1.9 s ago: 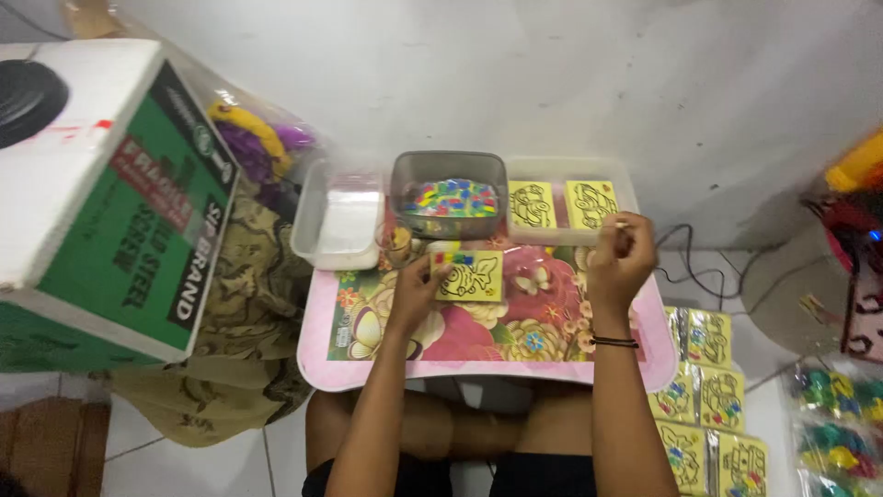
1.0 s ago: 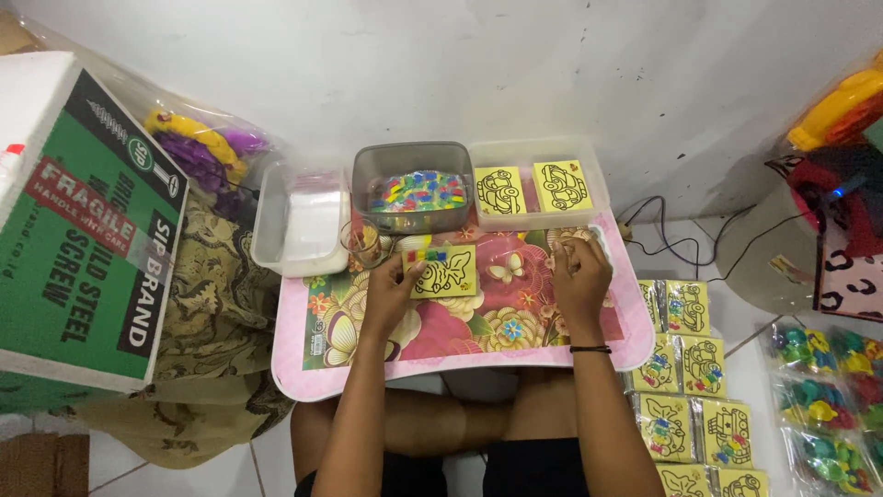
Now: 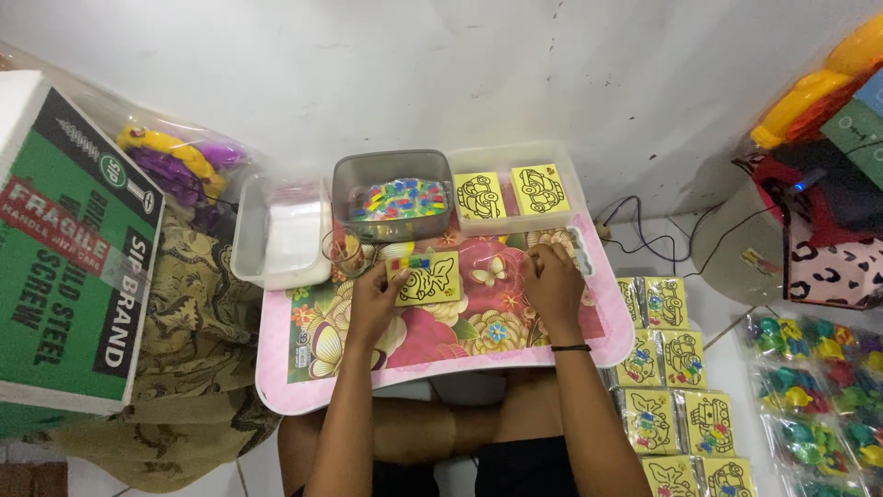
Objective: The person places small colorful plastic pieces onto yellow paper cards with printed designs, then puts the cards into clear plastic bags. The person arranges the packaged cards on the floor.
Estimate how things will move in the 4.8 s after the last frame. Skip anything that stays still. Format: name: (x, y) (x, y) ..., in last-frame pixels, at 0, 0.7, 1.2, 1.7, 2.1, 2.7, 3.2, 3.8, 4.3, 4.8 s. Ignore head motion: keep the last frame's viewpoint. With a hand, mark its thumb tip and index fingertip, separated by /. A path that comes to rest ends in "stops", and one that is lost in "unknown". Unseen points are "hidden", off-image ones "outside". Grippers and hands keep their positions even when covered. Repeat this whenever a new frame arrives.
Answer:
right hand: (528, 259)/(531, 259) (533, 256)/(539, 242) (537, 248)/(533, 245) (527, 258)/(533, 256) (533, 250)/(540, 258) (524, 258)/(531, 262) (525, 258)/(520, 255) (523, 261)/(540, 234) (539, 252)/(541, 242) (513, 249)/(511, 242)

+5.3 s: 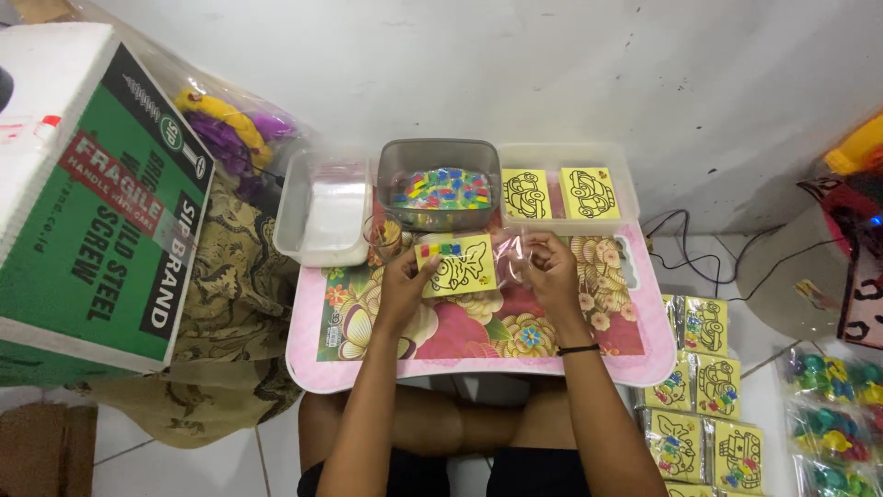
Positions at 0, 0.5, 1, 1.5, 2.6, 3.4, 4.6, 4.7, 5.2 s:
yellow card with fish drawing: (458, 266) (459, 267) (462, 269) (462, 269) (452, 261) (483, 293) (466, 270) (466, 271) (477, 290)
small colorful plastic pieces: (441, 250) (448, 251) (451, 257) (453, 261) (441, 261) (489, 304) (473, 281) (474, 283) (484, 301)
clear plastic bag: (512, 260) (498, 265) (498, 268) (497, 268) (477, 259) (483, 286) (466, 267) (466, 268) (477, 285)
left hand: (441, 256)/(443, 253) (443, 258)/(445, 254) (454, 272)/(449, 259) (458, 276)/(450, 257) (450, 265)/(438, 249) (466, 287)/(462, 275) (453, 268)/(448, 264) (452, 269)/(446, 265) (451, 271)/(439, 260)
right hand: (512, 253)/(525, 238) (484, 267)/(487, 259) (483, 270)/(483, 263) (483, 272)/(485, 264) (528, 251)/(527, 240) (501, 260)/(529, 222) (492, 268)/(489, 267) (494, 267)/(490, 265) (498, 264)/(514, 225)

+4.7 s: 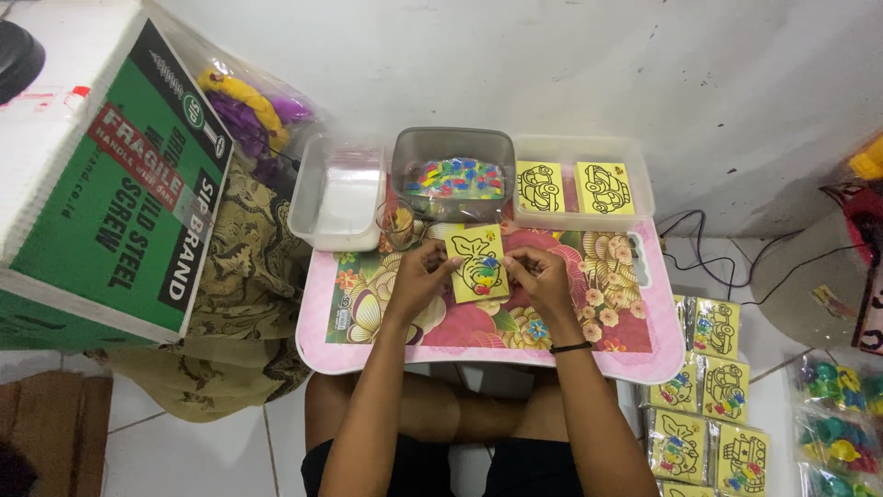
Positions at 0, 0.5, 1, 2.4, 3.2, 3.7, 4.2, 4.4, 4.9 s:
yellow card with fish drawing: (477, 262) (488, 281) (486, 282) (485, 274) (705, 304) (808, 384) (789, 422) (772, 433) (758, 458)
small colorful plastic pieces: (484, 275) (494, 293) (494, 293) (493, 284) (721, 311) (826, 395) (808, 436) (790, 447) (774, 470)
clear plastic bag: (477, 260) (488, 277) (486, 278) (485, 274) (705, 304) (808, 384) (789, 422) (772, 433) (758, 458)
left hand: (464, 260)/(458, 256) (462, 262)/(451, 250) (459, 260)/(458, 239) (459, 258)/(456, 257) (459, 261)/(464, 261) (471, 263)/(472, 268) stops
right hand: (505, 260)/(501, 258) (509, 257)/(527, 219) (509, 259)/(517, 224) (505, 259)/(524, 224) (735, 295)/(759, 282) (844, 379)/(864, 375) (820, 414)/(835, 412) (801, 422)/(816, 424) (784, 447)/(786, 446)

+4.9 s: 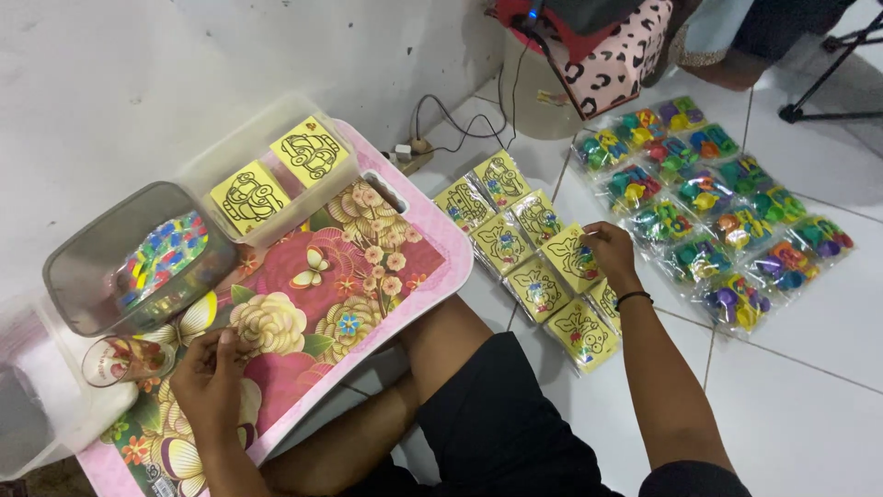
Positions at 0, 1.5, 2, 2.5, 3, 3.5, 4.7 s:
yellow card with fish drawing: (574, 257) (589, 295) (578, 327) (571, 326) (568, 326) (581, 335) (581, 335)
small colorful plastic pieces: (586, 257) hidden hidden hidden hidden (592, 337) (592, 337)
clear plastic bag: (574, 257) (589, 295) (578, 327) (571, 326) (568, 326) (581, 335) (581, 335)
right hand: (581, 235)/(581, 234) (608, 283)/(599, 268) (582, 326)/(587, 298) (559, 347)/(565, 308) (554, 347)/(562, 306) (539, 316)/(515, 277) (551, 271)/(554, 245)

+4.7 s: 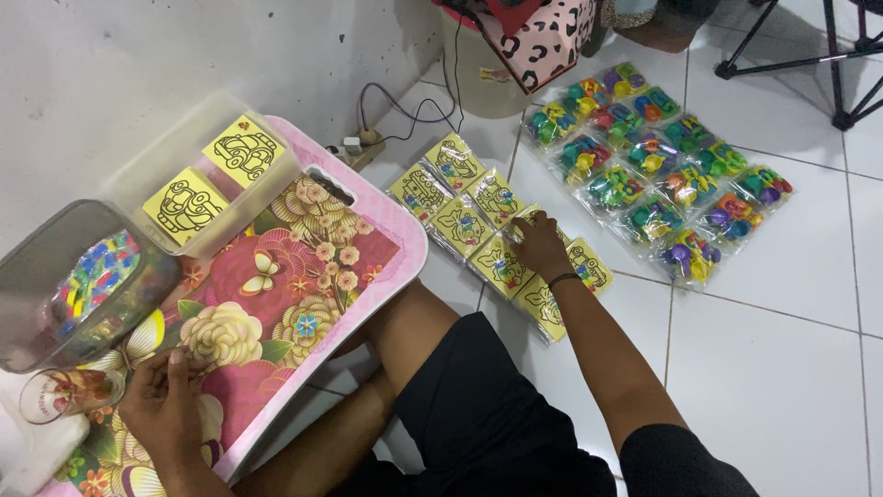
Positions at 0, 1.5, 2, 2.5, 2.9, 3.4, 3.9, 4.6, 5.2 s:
left hand: (174, 354)/(180, 354) (174, 353)/(180, 352) (175, 354)/(180, 354) (174, 353)/(180, 354) (174, 354)/(180, 353) (175, 356)/(187, 355) (167, 360)/(179, 356) outside (59, 395)/(36, 407)
right hand: (513, 246)/(513, 221) (573, 274)/(576, 227) (531, 241)/(524, 212) (527, 243)/(520, 212) (505, 247)/(498, 214) (441, 210)/(433, 183) (207, 315)/(215, 306) (190, 311)/(220, 303) (198, 304)/(226, 300)

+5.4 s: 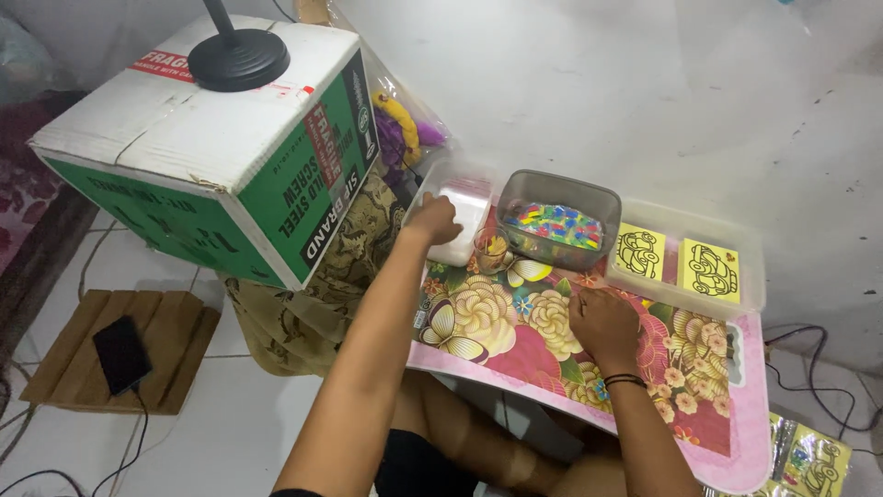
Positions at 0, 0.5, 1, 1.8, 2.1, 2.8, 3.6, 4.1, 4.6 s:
clear plastic bag: (459, 217) (476, 201) (567, 288) (586, 305) stops
left hand: (459, 229)/(447, 223) (486, 186)/(482, 177) (536, 293)/(534, 292) (565, 295)/(552, 278) (562, 291)/(542, 257) (559, 289)/(553, 295) (563, 298)/(557, 303) (565, 294)/(557, 306) (564, 290)/(557, 308)
right hand: (575, 300)/(583, 316) (585, 298)/(594, 320) (624, 284)/(586, 307) (615, 295)/(615, 291) (621, 296)/(620, 294) (611, 295)/(609, 295) (620, 301)/(599, 305) (618, 298)/(607, 321) (657, 293)/(632, 317)

